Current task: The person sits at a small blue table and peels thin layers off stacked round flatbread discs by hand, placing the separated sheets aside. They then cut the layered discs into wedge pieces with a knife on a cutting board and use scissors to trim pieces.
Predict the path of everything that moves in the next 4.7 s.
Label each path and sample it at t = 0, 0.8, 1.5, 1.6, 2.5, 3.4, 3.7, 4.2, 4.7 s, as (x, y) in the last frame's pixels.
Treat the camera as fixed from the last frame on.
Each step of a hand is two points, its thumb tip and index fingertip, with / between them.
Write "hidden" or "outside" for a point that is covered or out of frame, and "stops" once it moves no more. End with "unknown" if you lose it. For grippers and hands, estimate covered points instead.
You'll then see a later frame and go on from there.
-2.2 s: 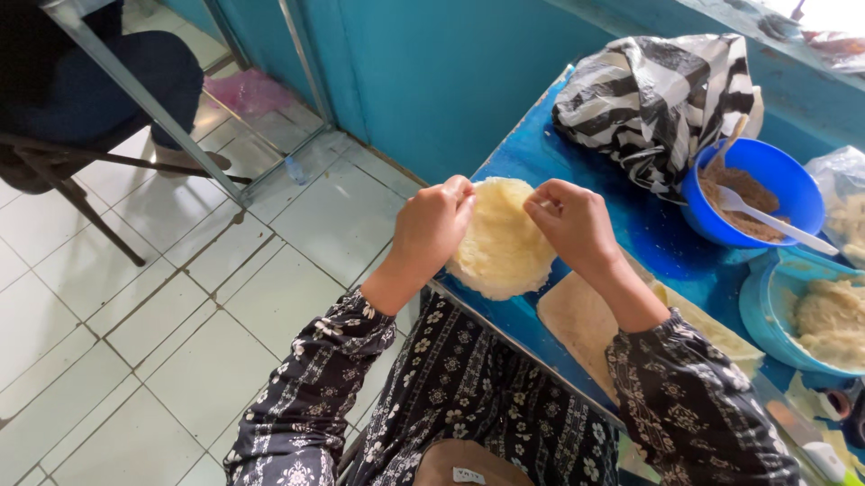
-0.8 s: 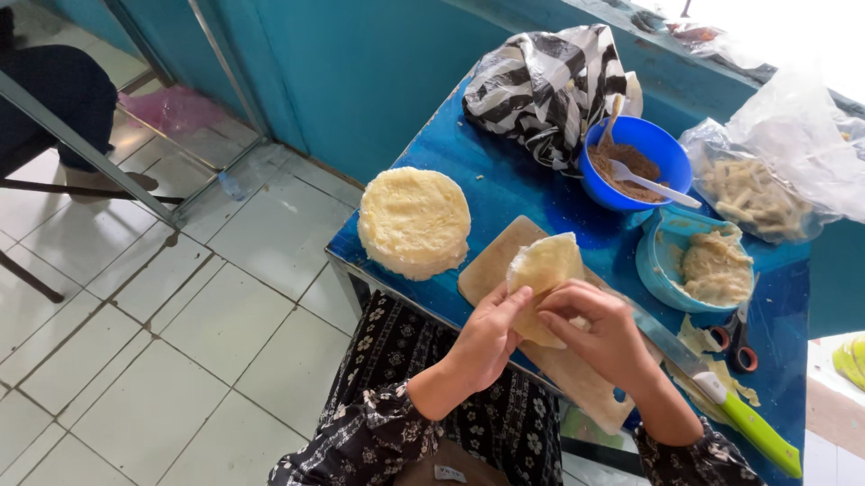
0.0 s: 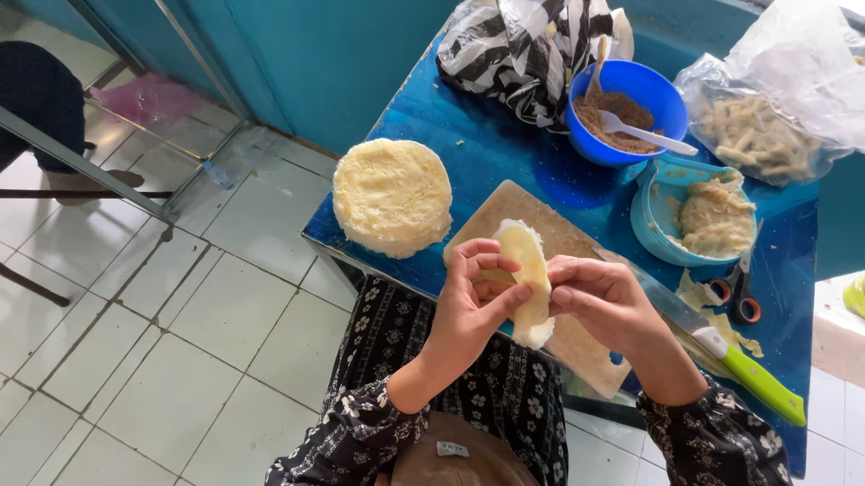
thin round flatbread sheet: (524, 281) (506, 270) (503, 270) (489, 273) (300, 291) (326, 243) (352, 163) (345, 143) (293, 82)
thin round flatbread sheet: hidden hidden hidden (508, 277) (693, 250) (511, 196) stops
left hand: (523, 291)/(499, 247) (530, 306)/(522, 290) (470, 263)/(482, 262) (449, 265)/(467, 260) (270, 263)/(296, 256) (380, 246)/(388, 230) (365, 191)/(373, 189) (357, 153)/(354, 151) (419, 210)/(406, 164)
right hand: (563, 293)/(545, 282) (543, 304)/(549, 272) (546, 284)/(547, 278) (562, 284)/(559, 285) (665, 275)/(678, 267) (412, 257)/(396, 237) (424, 183)/(423, 190) (429, 157)/(437, 163) (521, 262)/(544, 252)

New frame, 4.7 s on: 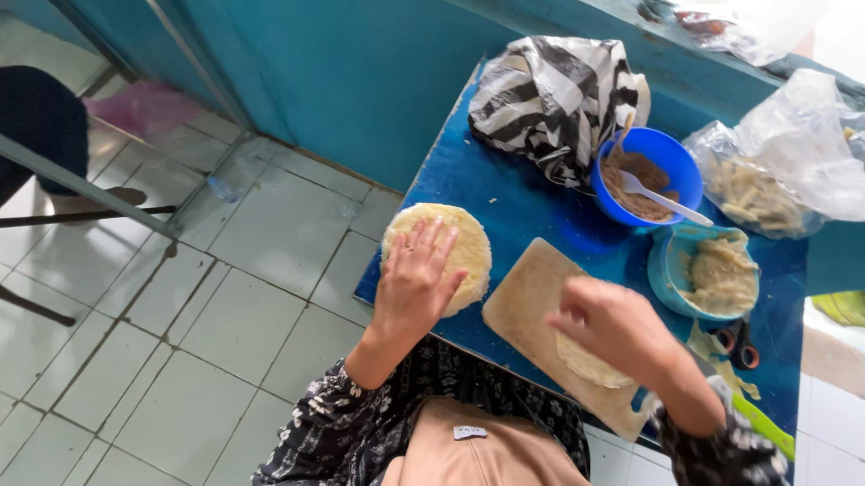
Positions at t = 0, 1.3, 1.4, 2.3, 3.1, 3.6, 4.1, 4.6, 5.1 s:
thin round flatbread sheet: (595, 359) (458, 309) (446, 290) (416, 261) hidden hidden hidden hidden hidden
stack of round flatbread sheets: (443, 262) (443, 262) (443, 262) (443, 262) (437, 252) (437, 251) (438, 248) stops
left hand: (463, 272)/(451, 230) (458, 277)/(475, 253) (450, 265)/(465, 242) (405, 229)/(403, 214) (418, 287)/(423, 261) (418, 290)/(423, 267) (426, 280)/(428, 263) (404, 273)/(392, 269) (420, 264)/(411, 257)
right hand: (555, 319)/(575, 310) (495, 279)/(477, 243) (492, 268)/(478, 247) (454, 262)/(460, 240) (451, 286)/(451, 263) (458, 294)/(455, 275) (453, 287)/(445, 258) (443, 263)/(447, 254) (435, 279)/(430, 241)

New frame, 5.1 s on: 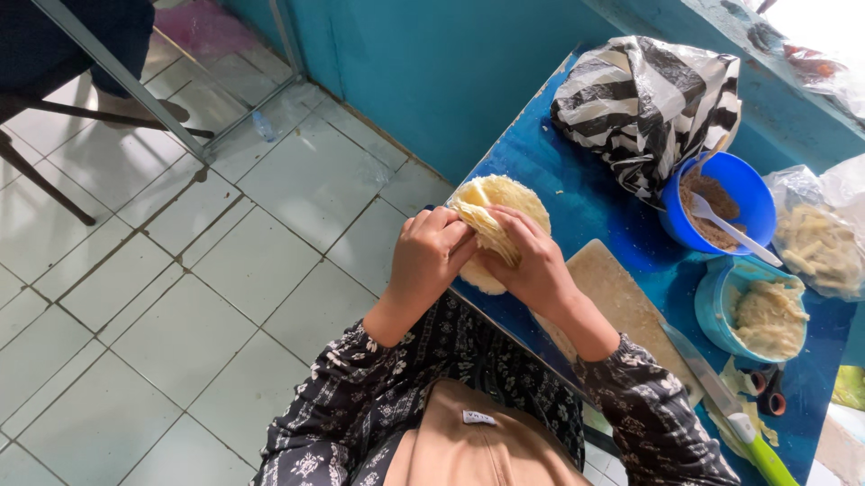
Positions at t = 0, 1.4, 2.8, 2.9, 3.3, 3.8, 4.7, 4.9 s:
stack of round flatbread sheets: (495, 223) (631, 326) (630, 339) stops
knife with green handle: (739, 427) (739, 427) (658, 441) (645, 412) (618, 386) (627, 389) (625, 393) (624, 386)
left hand: (477, 238)/(469, 230) (547, 322)/(563, 279) (584, 395)/(616, 363) (576, 394)/(609, 362) (579, 389)/(606, 359) (696, 265)/(733, 246) (696, 238)/(725, 223) (706, 275)/(716, 270)
right hand: (487, 257)/(493, 218) (609, 352)/(610, 324) (628, 466)/(678, 434) (611, 438)/(658, 400) (583, 408)/(620, 359) (584, 410)/(625, 360) (578, 405)/(615, 355) (583, 410)/(619, 354)

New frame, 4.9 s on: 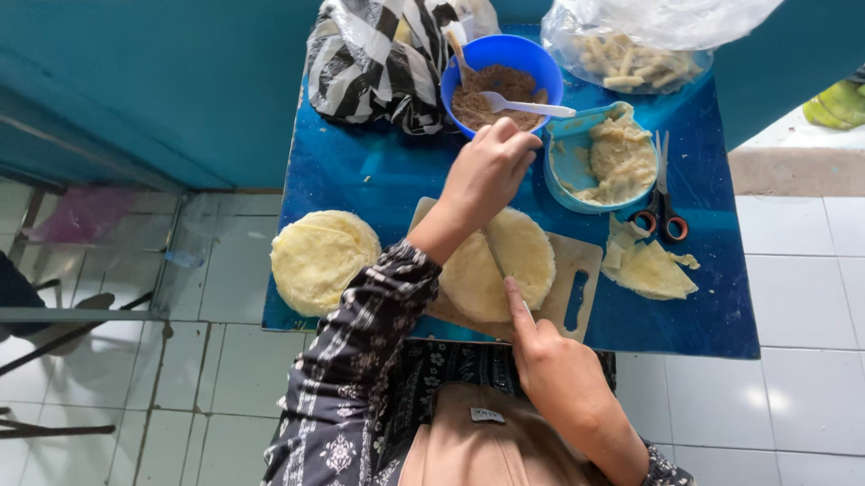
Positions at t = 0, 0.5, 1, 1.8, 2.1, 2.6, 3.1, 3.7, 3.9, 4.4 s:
knife with green handle: (522, 305) (521, 299) (534, 320) (549, 342) (542, 335) (532, 335) (528, 320) (547, 359) stops
left hand: (534, 154)/(538, 144) (553, 181)/(536, 184) (559, 186)/(544, 169) (557, 185)/(544, 150) (554, 185)/(545, 150) (559, 191)/(548, 151) (494, 230)/(491, 178) (500, 292)/(479, 238) (499, 294)/(478, 240) (546, 234)/(559, 198)
right hand: (517, 343)/(513, 274) (527, 346)/(520, 276) (540, 356)/(533, 290) (552, 382)/(533, 314) (541, 376)/(523, 306) (531, 359)/(529, 299) (529, 345)/(527, 286) (543, 382)/(548, 325) (542, 386)/(545, 328) (546, 393)/(545, 332)

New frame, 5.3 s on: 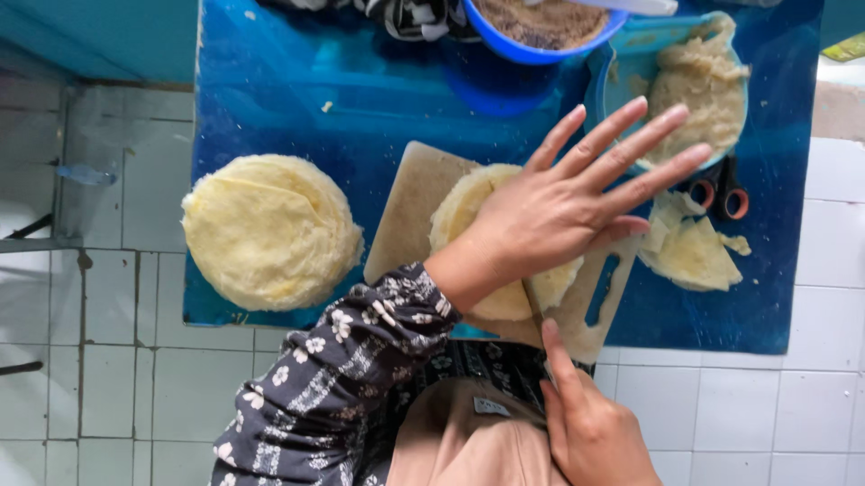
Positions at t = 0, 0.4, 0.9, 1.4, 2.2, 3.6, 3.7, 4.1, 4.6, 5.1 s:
knife with green handle: (545, 337) (553, 369) (790, 298) (737, 291) (793, 294) stops
black and orange scissors: (722, 186) (722, 186) (722, 186) (722, 186) (714, 161) (752, 218) (758, 244) (557, 388) (534, 362) (524, 334)
left hand: (627, 235)/(683, 169) (578, 184)/(619, 121) (480, 206)/(429, 174) (476, 191)/(431, 178) (482, 190)/(443, 167) (450, 240)/(444, 220) (451, 241)/(442, 220) (432, 252)/(432, 227) (425, 257)/(431, 236) (430, 259)/(432, 233)
right hand: (546, 390)/(553, 327) (550, 368)/(563, 307) (739, 280)/(792, 234) (706, 148)/(719, 154) (692, 144)/(711, 130) (732, 246)/(737, 221) (741, 275)/(754, 252) (565, 417)/(540, 409) (540, 400)/(514, 391) (525, 369)/(500, 355)

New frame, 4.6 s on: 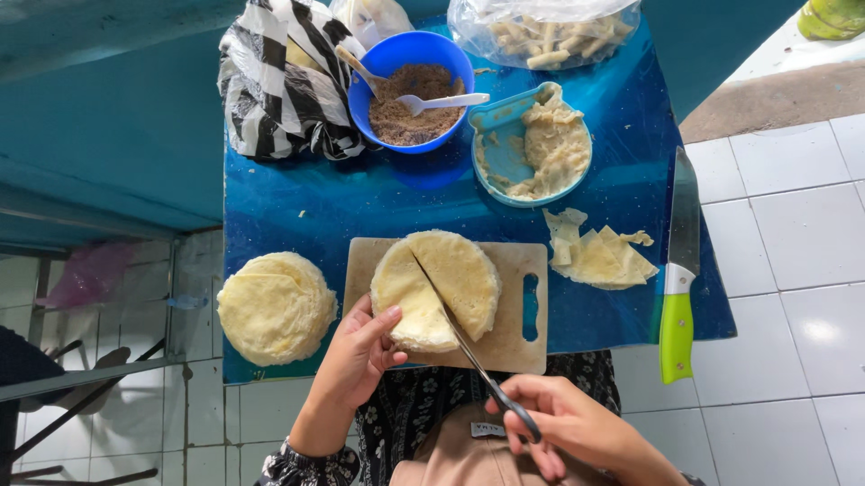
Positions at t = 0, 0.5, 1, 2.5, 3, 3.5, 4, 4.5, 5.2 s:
black and orange scissors: (487, 378) (475, 355) (468, 346) (437, 299) (445, 317) (427, 300) (429, 301) (437, 296) (426, 290)
left hand: (394, 308)/(403, 292) (397, 309)/(405, 290) (399, 312)/(407, 290) (400, 306)/(412, 286) (379, 292)/(401, 276) (373, 300)/(390, 282) (386, 304)/(399, 283) (396, 301)/(407, 282) (398, 302)/(409, 279)
right hand: (511, 417)/(496, 415) (495, 391)/(481, 384) (487, 378)/(476, 376) (466, 320)/(464, 330) (480, 338)/(467, 342) (441, 321)/(440, 334) (451, 322)/(442, 327) (466, 319)/(459, 321) (451, 307)/(451, 312)

